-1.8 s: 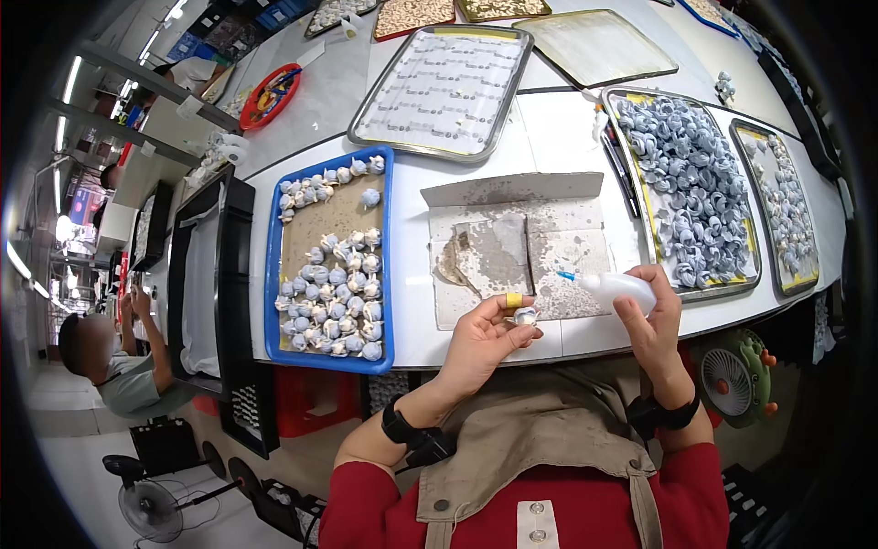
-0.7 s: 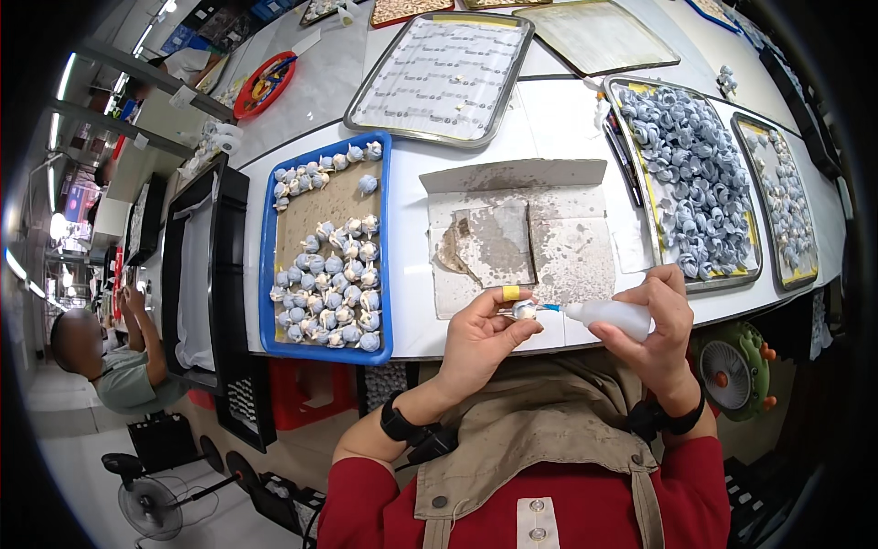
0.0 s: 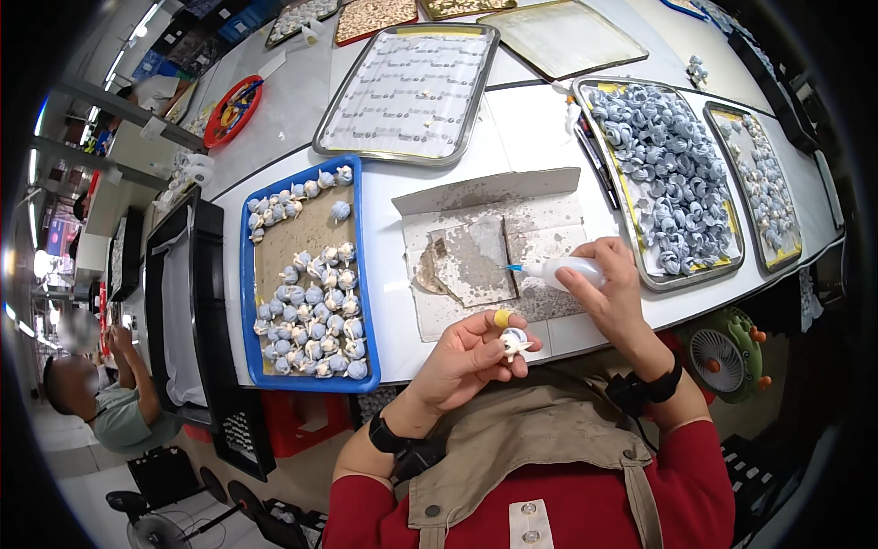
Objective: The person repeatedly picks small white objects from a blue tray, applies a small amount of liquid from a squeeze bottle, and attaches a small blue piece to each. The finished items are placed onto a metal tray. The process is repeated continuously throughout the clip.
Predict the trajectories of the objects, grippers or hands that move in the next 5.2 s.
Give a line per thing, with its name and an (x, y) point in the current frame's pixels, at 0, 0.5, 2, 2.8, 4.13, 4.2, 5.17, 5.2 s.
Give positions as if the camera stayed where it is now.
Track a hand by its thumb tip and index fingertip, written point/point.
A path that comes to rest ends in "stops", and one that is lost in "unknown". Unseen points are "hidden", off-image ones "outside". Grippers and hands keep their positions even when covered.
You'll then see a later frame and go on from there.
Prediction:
white squeeze bottle with blue nozzle: (567, 273) (557, 250) (557, 250) (557, 250) (557, 250) (557, 250) (571, 265) (575, 267)
small white and blue figurine: (513, 343) (526, 339) (520, 331) (559, 367) hidden hidden hidden hidden
small white and blue figurine: (343, 174) (343, 174) (343, 174) (343, 174) (343, 174) (343, 175) (514, 321) (512, 321)
small blue-gray cap piece: hidden hidden (521, 327) (559, 367) hidden hidden hidden hidden
left hand: (498, 340)/(521, 320) (521, 342)/(533, 317) (525, 338)/(528, 310) (555, 381)/(566, 349) (353, 211)/(344, 203) (344, 191)/(334, 181) (510, 324)/(519, 299) (513, 323)/(520, 297)
right hand: (563, 275)/(577, 260) (645, 210)/(642, 185) (540, 336)/(541, 320) (559, 388)/(547, 335) (571, 308)/(565, 286) (571, 307)/(564, 286) (576, 278)/(583, 249) (578, 282)/(585, 254)

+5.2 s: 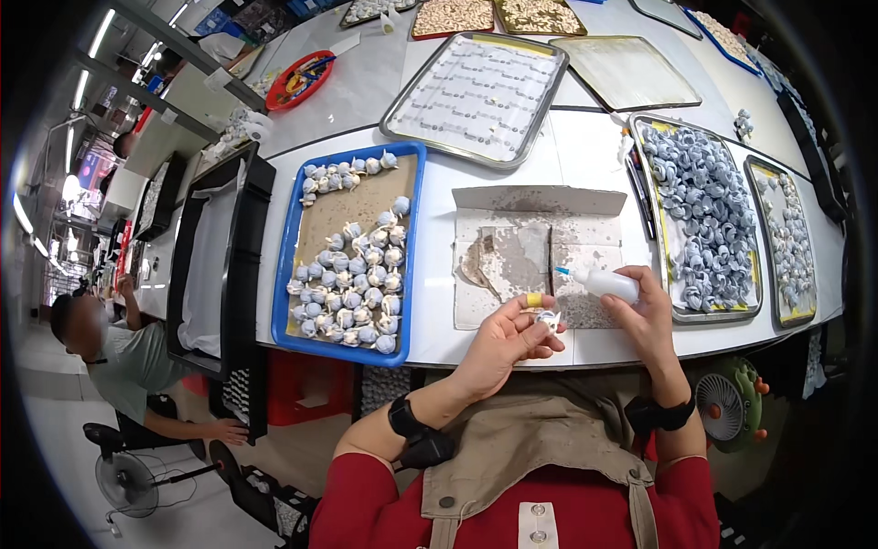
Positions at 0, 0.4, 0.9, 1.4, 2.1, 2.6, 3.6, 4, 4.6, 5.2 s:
white squeeze bottle with blue nozzle: (608, 284) (637, 325) (617, 333) (625, 325) (600, 286) (602, 271) stops
small white and blue figurine: (546, 321) (546, 320) (542, 323) (543, 320) (554, 342) (560, 339) (549, 322) (554, 325) (558, 323) (576, 341)
small blue-gray cap piece: hidden hidden hidden hidden hidden hidden (667, 258) (561, 332) (558, 322) (577, 338)
left hand: (544, 324)/(554, 303) (551, 337)/(549, 300) (550, 338)/(549, 300) (547, 337)/(545, 301) (539, 361)/(559, 325) (550, 356)/(565, 323) (548, 337)/(553, 302) (556, 344)/(557, 297) (555, 337)/(556, 301) (563, 361)/(573, 320)
right hand: (608, 300)/(618, 275) (627, 331)/(647, 312) (601, 340)/(628, 320) (611, 332)/(635, 315) (603, 288)/(614, 277) (686, 267)/(679, 254) (666, 266)/(666, 256) (568, 340)/(565, 325) (569, 340)/(574, 330) (573, 361)/(568, 299)

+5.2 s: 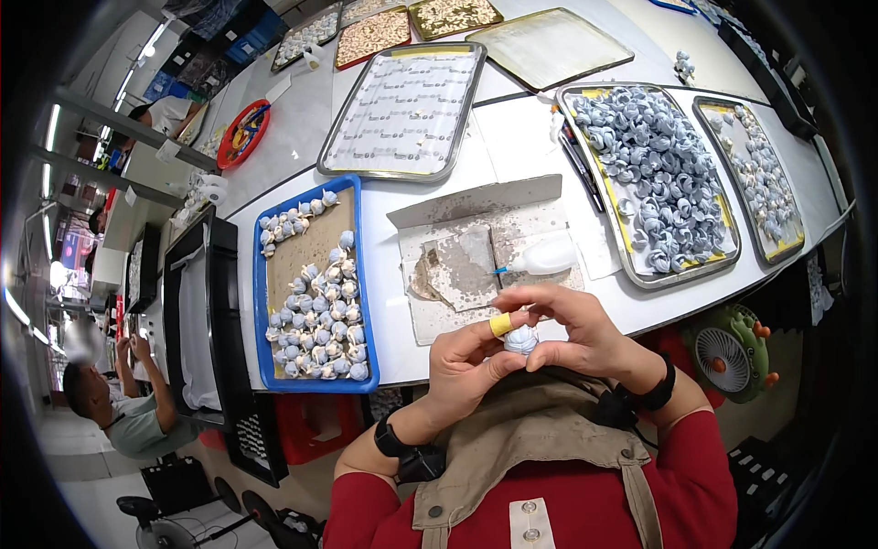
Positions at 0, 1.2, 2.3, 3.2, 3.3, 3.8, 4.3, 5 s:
white squeeze bottle with blue nozzle: (545, 258) (545, 258) (563, 273) (572, 325) (576, 324) (574, 318) (554, 269) (543, 259)
small white and blue figurine: (520, 340) (347, 244) (347, 244) hidden hidden hidden hidden hidden
small white and blue figurine: (329, 198) (329, 198) (498, 327) (499, 330) (497, 327) (497, 327) (513, 349) (509, 318)
small blue-gray cap piece: (520, 338) (346, 243) (346, 243) hidden hidden hidden hidden hidden
left hand: (517, 360)/(521, 318) (346, 227)/(334, 224) (499, 334)/(504, 306) (508, 343)/(503, 308) (506, 339)/(502, 307) (503, 337)/(501, 308) (506, 361)/(523, 327) (507, 326)/(508, 299)
right hand: (524, 360)/(507, 300) (564, 298)/(558, 289) (559, 286)/(572, 261) (562, 331)/(584, 309) (567, 330)/(589, 309) (566, 326)/(585, 301) (562, 261)/(569, 246) (584, 269)/(577, 247)

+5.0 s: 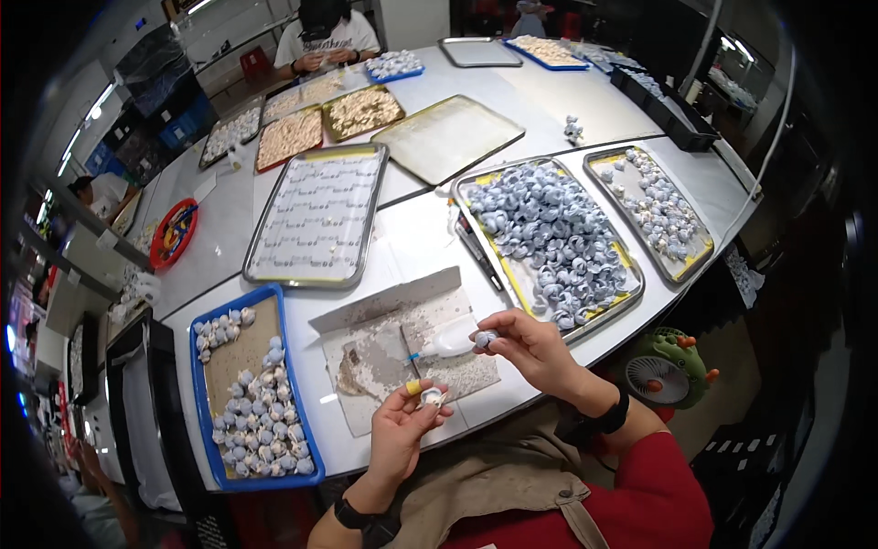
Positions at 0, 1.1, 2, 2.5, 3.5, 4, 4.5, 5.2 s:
white squeeze bottle with blue nozzle: (451, 343) (451, 343) (451, 343) (451, 343) (456, 338) (458, 348) (508, 365) (484, 393)
small white and blue figurine: (432, 398) (440, 402) (457, 421) hidden hidden hidden hidden hidden
small white and blue figurine: (247, 316) (247, 316) (247, 316) (247, 316) hidden hidden (423, 405) (412, 410)
small blue-gray cap piece: (484, 339) (439, 400) (458, 421) hidden hidden hidden hidden hidden
left hand: (432, 405)/(430, 381) (444, 410)/(442, 382) (462, 431)/(462, 408) (467, 428)/(468, 407) (264, 314)/(260, 303) (382, 409)/(388, 396) (433, 409)/(431, 386) (433, 416)/(419, 388)
right hand: (492, 343)/(482, 325) (455, 407)/(461, 403) (460, 431)/(434, 403) (461, 426)/(435, 401) (469, 334)/(466, 307) (462, 363)/(466, 333) (511, 362)/(514, 347) (478, 401)/(495, 376)

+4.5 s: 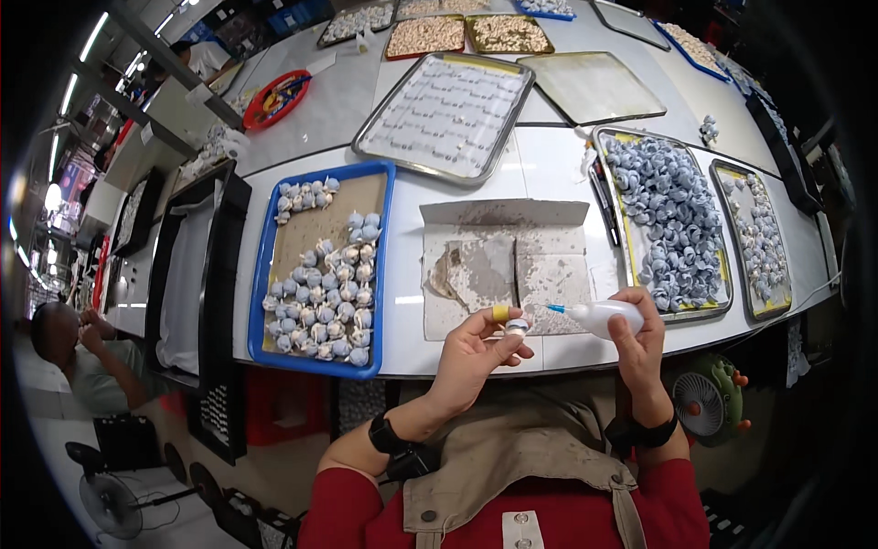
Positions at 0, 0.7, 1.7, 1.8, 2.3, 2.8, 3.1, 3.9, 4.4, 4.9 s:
white squeeze bottle with blue nozzle: (606, 317) (584, 334) (575, 294) (566, 287) (551, 288) stops
small white and blue figurine: (516, 328) (500, 326) (489, 317) (493, 314) (517, 318) (532, 331) (535, 340) (527, 325) (541, 327) (567, 334)
small blue-gray cap piece: hidden hidden hidden hidden hidden (634, 278) (610, 288) (522, 322) (525, 333) (537, 343)
left hand: (517, 338)/(520, 314) (514, 344)/(508, 312) (492, 332)/(490, 309) (494, 334)/(491, 308) (509, 340)/(507, 313) (517, 338)/(520, 316) (530, 356)/(532, 319) (523, 338)/(523, 303) (524, 344)/(528, 315) (533, 361)/(544, 326)
right hand: (609, 315)/(612, 303) (567, 343)/(593, 323) (571, 296)/(587, 288) (562, 285)/(573, 279) (645, 288)/(656, 277) (633, 285)/(644, 267) (573, 350)/(566, 324) (532, 343)/(540, 324) (543, 338)/(547, 330) (536, 367)/(519, 311)

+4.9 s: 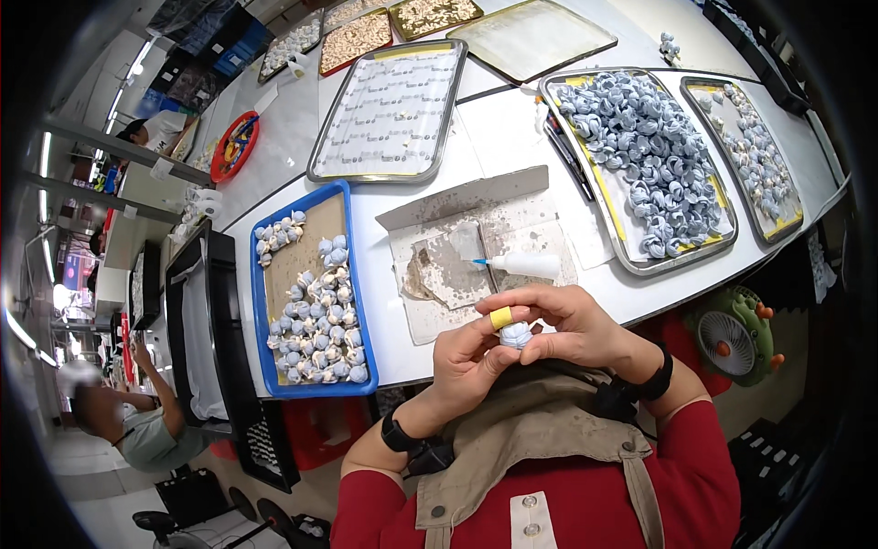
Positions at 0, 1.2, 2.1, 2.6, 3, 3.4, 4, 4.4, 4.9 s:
white squeeze bottle with blue nozzle: (528, 264) (528, 264) (531, 264) (579, 310) (562, 324) (568, 318) (563, 310) (555, 307) (517, 266)
small white and blue figurine: hidden hidden (468, 316) (490, 320) (487, 325) (483, 324) (477, 319) (476, 318) (480, 350)
left hand: (514, 352)/(521, 312) (341, 207)/(332, 204) (463, 323)/(459, 300) (498, 334)/(484, 304) (496, 338)/(482, 309) (494, 336)/(479, 310) (478, 328)/(472, 303) (476, 327)/(472, 303) (470, 359)/(477, 329)
right hand: (516, 358)/(489, 302) (553, 269)/(540, 262) (538, 275)/(541, 241) (571, 321)/(587, 297) (552, 334)/(572, 310) (558, 328)/(578, 306) (557, 319)/(575, 298) (548, 316)/(565, 295) (520, 270)/(532, 253)

